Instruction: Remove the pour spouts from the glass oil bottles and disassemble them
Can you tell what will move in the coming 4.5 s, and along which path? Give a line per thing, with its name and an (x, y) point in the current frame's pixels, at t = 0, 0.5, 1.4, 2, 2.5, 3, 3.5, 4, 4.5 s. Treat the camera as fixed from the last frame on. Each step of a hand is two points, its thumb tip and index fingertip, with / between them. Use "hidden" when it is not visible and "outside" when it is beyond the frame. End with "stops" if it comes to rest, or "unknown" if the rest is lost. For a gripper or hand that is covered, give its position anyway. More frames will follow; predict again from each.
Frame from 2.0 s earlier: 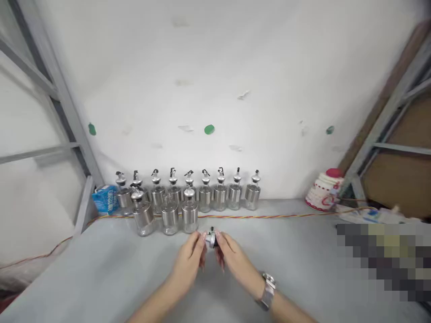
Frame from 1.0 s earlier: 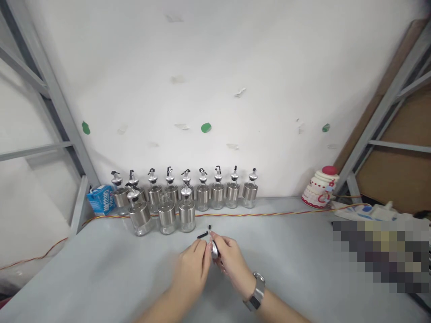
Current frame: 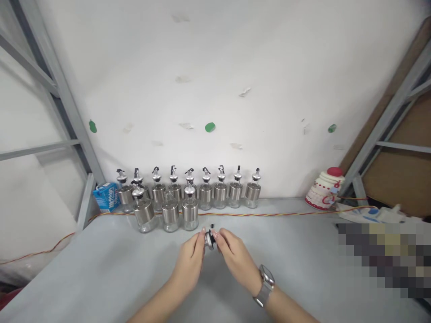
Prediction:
chrome spout top with clear nozzle: (208, 240) (214, 246) (213, 250) (193, 223) (206, 232) (231, 221) (223, 223) stops
round black spout stopper: (213, 240) (219, 249) (217, 251) (226, 233) (224, 234) (222, 235) (222, 235) (221, 232) (220, 227)
left hand: (204, 233)/(206, 251) (212, 242)/(212, 259) (211, 235)/(210, 254) (190, 220)/(191, 239) (205, 231)/(202, 234) (202, 231)/(202, 222) (193, 226)/(192, 220) (199, 205)/(187, 186) (196, 201)/(183, 184)
right hand: (216, 234)/(220, 248) (216, 231)/(217, 249) (217, 240)/(224, 258) (220, 230)/(226, 235) (222, 225)/(219, 239) (233, 216)/(234, 226) (231, 219)/(231, 224) (223, 236)/(229, 238) (221, 230)/(226, 235)

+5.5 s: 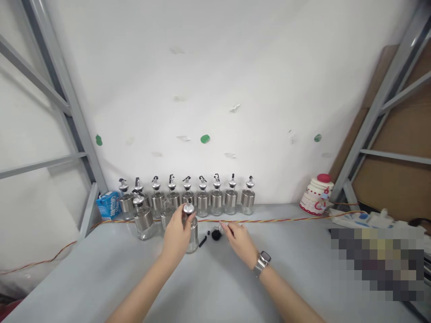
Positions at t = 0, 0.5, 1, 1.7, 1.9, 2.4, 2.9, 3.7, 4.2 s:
glass oil bottle with steel sleeve: (191, 233) (196, 240) (186, 237) (202, 266) (199, 255) (206, 265) (205, 264) (193, 277) (204, 275)
chrome pour spout with black lever and stopper: (189, 208) (197, 216) (208, 221) (214, 227) (210, 221) (220, 224) (220, 226) stops
left hand: (192, 215)/(189, 206) (209, 241)/(198, 220) (187, 241)/(188, 215) (213, 275)/(211, 253) (205, 256)/(200, 241) (215, 275)/(210, 257) (210, 269)/(206, 252) (205, 274)/(215, 264) (219, 277)/(215, 258)
right hand: (223, 224)/(227, 236) (220, 226)/(220, 231) (212, 219)/(216, 210) (208, 229)/(206, 231) (209, 225)/(210, 229) (214, 229)/(219, 235) (212, 229)/(217, 234) (219, 228)/(211, 226) (217, 227)/(218, 241)

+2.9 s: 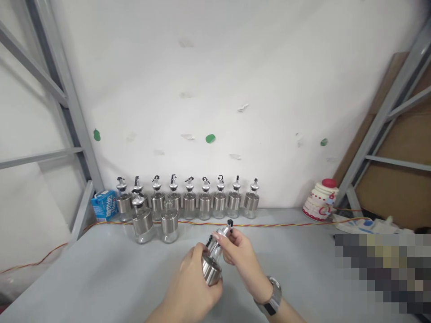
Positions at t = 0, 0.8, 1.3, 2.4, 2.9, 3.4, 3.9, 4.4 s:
glass oil bottle with steel sleeve: (209, 273) (198, 288) (208, 286) (212, 284) (203, 295) (194, 293) (201, 275) (187, 248)
chrome pour spout with black lever and stopper: (226, 231) (224, 232) (222, 229) (226, 230) (232, 233) (237, 240) (231, 230) (217, 250)
left hand: (214, 278)/(210, 259) (212, 286)/(222, 273) (227, 288)/(220, 266) (229, 283)/(220, 261) (216, 277)/(230, 273) (205, 265)/(237, 283) (208, 253)/(217, 244) (199, 234)/(187, 227)
right hand: (217, 235)/(222, 239) (227, 234)/(216, 231) (223, 232)/(223, 248) (221, 235)/(216, 236) (226, 240)/(223, 242) (232, 252)/(225, 245) (229, 235)/(229, 235) (214, 259)/(215, 245)

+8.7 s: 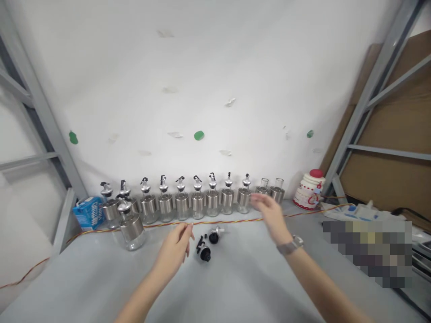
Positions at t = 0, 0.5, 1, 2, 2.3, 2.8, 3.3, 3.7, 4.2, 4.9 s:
chrome pour spout with black lever and stopper: (204, 253) (204, 253) (206, 249) (214, 268) (214, 268) (215, 257) (214, 263) (213, 262) (213, 263) (218, 260)
left hand: (192, 228)/(194, 242) (192, 241)/(188, 255) (202, 250)/(200, 257) (208, 266)/(208, 257) (207, 263)/(208, 256) (208, 257)/(209, 244) (211, 267)/(210, 270) (211, 263)/(212, 268) (208, 266)/(205, 270) (207, 261)/(205, 271)
right hand: (255, 204)/(253, 198) (206, 258)/(204, 251) (209, 259)/(205, 244) (210, 274)/(211, 276) (209, 273)/(208, 275) (214, 262)/(214, 264) (220, 267)/(209, 263) (216, 270)/(207, 259) (209, 270)/(213, 275) (217, 266)/(215, 263)

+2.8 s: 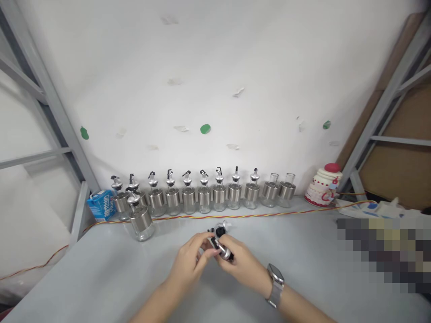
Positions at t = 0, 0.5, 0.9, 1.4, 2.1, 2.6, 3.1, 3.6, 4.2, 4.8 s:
chrome pour spout with black lever and stopper: (222, 249) (221, 256) (220, 254) (220, 256) (225, 253) (224, 256) (225, 257) (219, 264) (218, 268) (220, 256)
left hand: (214, 250)/(216, 237) (218, 259)/(216, 262) (218, 256)/(219, 260) (215, 258)/(212, 262) (214, 253)/(212, 263) (219, 251)/(212, 266) (219, 253)/(210, 267) (211, 248)/(207, 268) (213, 257)/(208, 271) (214, 252)/(214, 262)
right hand: (221, 255)/(221, 256) (226, 259)/(216, 255) (222, 263)/(213, 251) (216, 262)/(220, 267) (223, 259)/(222, 255) (226, 256)/(224, 256) (227, 261)/(225, 262) (217, 274)/(216, 270) (217, 274)/(217, 268) (225, 259)/(220, 260)

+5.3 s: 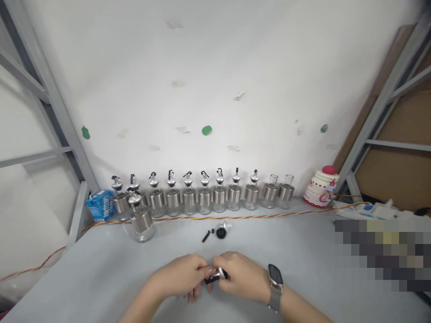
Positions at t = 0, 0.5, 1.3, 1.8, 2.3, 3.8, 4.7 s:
chrome pour spout with black lever and stopper: (218, 275) (220, 272) (226, 246) (224, 251) stops
left hand: (213, 266)/(207, 287) (211, 257)/(208, 281) (220, 255)/(216, 249) (218, 252)/(217, 246) (218, 257)/(219, 241) (218, 252)/(220, 249) (221, 259)/(215, 243)
right hand: (225, 278)/(219, 275) (226, 277)/(218, 276) (223, 251)/(225, 249) (225, 256)/(224, 253) (226, 260)/(222, 257) (223, 248)/(226, 257) (226, 261)/(223, 255)

